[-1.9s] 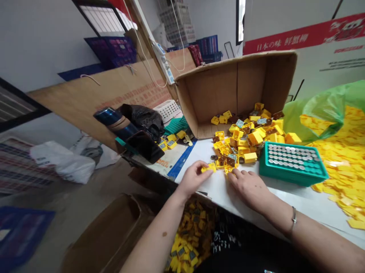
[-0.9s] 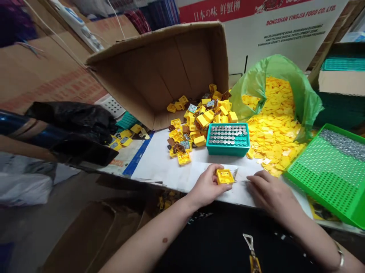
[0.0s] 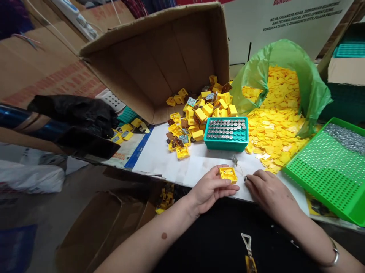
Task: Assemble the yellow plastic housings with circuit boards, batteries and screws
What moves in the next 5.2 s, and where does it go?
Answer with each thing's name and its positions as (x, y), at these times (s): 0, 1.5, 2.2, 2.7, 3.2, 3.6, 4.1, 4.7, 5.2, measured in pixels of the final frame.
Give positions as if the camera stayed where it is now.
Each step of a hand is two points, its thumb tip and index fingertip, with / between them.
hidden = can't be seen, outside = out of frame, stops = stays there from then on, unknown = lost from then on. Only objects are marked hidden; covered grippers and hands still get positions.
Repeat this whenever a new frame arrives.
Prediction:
yellow plastic housing: (228, 174) (236, 183) (232, 180) (232, 178) (231, 178) (231, 179) (231, 181) (231, 181) (233, 185)
small circuit board with wired buzzer: (235, 161) (243, 175) (234, 177) (227, 182) (225, 177) (225, 176) (220, 178) (220, 181) (219, 185)
left hand: (233, 180)/(229, 168) (244, 192)/(242, 176) (239, 188)/(237, 172) (236, 182)/(237, 170) (235, 190)/(239, 170) (239, 192)/(240, 171) (236, 192)/(240, 173) (237, 196)/(240, 173) (239, 199)/(243, 177)
right hand: (246, 182)/(246, 181) (251, 188)/(248, 170) (253, 183)/(244, 173) (247, 192)/(235, 180) (242, 189)/(235, 175) (241, 187)/(238, 179) (239, 187)/(236, 182) (244, 192)/(237, 187) (245, 196)/(235, 190)

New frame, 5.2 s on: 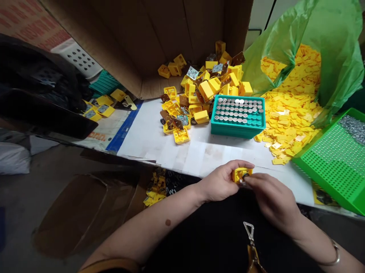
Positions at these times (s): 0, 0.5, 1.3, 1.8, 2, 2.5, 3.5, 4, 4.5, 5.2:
yellow plastic housing: (242, 175) (242, 171) (241, 173) (239, 172) (238, 171) (241, 170) (298, 187) (309, 187) (309, 185) (305, 181)
small circuit board with wired buzzer: (245, 180) (246, 175) (243, 175) (239, 172) (239, 171) (241, 170) (298, 187) (310, 187) (309, 185) (305, 181)
left hand: (250, 191)/(254, 167) (248, 183)/(253, 165) (246, 178)/(252, 165) (241, 165)/(247, 161) (242, 165)/(247, 162) (244, 163)/(247, 162) (309, 182)/(308, 182) (320, 182)/(316, 181) (319, 180)/(312, 181) (316, 176)/(301, 171)
right hand: (256, 187)/(246, 181) (254, 180)/(250, 176) (253, 177)/(248, 169) (249, 179)/(244, 165) (248, 179)/(244, 165) (248, 174)/(246, 168) unknown

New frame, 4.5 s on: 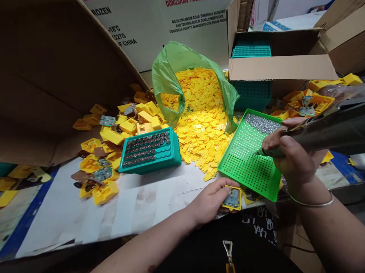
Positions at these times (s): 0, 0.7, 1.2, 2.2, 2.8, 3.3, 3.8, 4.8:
yellow plastic housing: (232, 197) (230, 193) (227, 193) (230, 197) (229, 199) (226, 212) (176, 204) (143, 193)
small circuit board with wired buzzer: (232, 197) (230, 193) (227, 193) (230, 197) (229, 200) (226, 212) (174, 205) hidden
gray electric screwdriver: (322, 134) hidden hidden (309, 208) (297, 201) hidden hidden hidden
left hand: (235, 189)/(237, 189) (234, 185)/(231, 180) (234, 186)/(226, 178) (233, 188)/(236, 186) (233, 188)/(236, 187) (226, 197)/(227, 195) (179, 211)/(184, 195) (136, 190)/(152, 179)
right hand: (283, 138)/(285, 125) outside outside (275, 240)/(274, 206) (251, 231)/(255, 213) unknown

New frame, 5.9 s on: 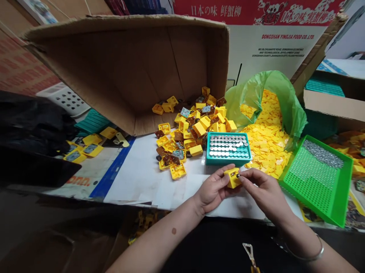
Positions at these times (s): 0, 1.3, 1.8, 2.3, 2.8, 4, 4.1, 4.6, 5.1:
yellow plastic housing: (233, 178) (238, 188) (236, 186) (233, 181) (234, 184) (233, 184) (234, 185) (237, 184) (237, 193)
silver button batteries: (237, 175) (239, 187) (236, 185) (234, 183) (231, 181) hidden hidden hidden hidden
flat yellow battery cover: hidden hidden (270, 152) (278, 154) hidden hidden hidden (240, 185) (236, 192)
left hand: (231, 177)/(234, 167) (237, 187)/(243, 176) (239, 187)/(242, 177) (235, 176)/(238, 175) (240, 187)/(239, 181) (237, 182)/(239, 178) (236, 182)/(239, 179) (244, 197)/(244, 177) (244, 215)/(245, 189)
right hand: (238, 178)/(238, 179) (241, 186)/(246, 184) (266, 153)/(266, 157) (276, 157)/(276, 155) (250, 187)/(242, 183) (249, 192)/(242, 189) (247, 193)/(240, 190) (242, 188)/(240, 185) (240, 194)/(239, 181)

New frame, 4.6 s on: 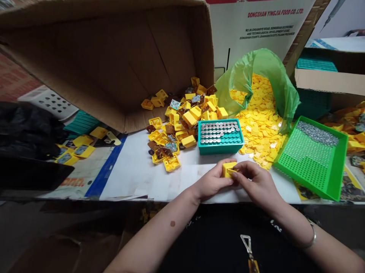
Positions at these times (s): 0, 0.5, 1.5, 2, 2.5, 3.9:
yellow plastic housing: (230, 170) (231, 178) (226, 174) (231, 171) (286, 181) (282, 178)
flat yellow battery cover: (233, 170) (230, 177) (226, 173) (231, 170) (284, 179) (281, 177)
left hand: (237, 181)/(237, 162) (238, 198)/(238, 174) (228, 166)/(231, 167) (231, 163)/(234, 164) (293, 174)/(286, 177) (283, 167)/(283, 174)
right hand: (234, 172)/(233, 170) (233, 179)/(233, 167) (277, 197)/(268, 182) unknown

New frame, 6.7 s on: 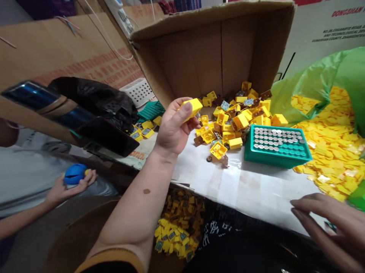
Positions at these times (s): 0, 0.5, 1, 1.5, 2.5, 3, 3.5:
yellow plastic housing: (192, 108) (245, 160) (293, 207) (304, 200) (307, 204) (300, 200) (295, 208)
small circuit board with wired buzzer: hidden hidden (297, 191) (310, 187) (311, 185) (315, 191) (314, 208)

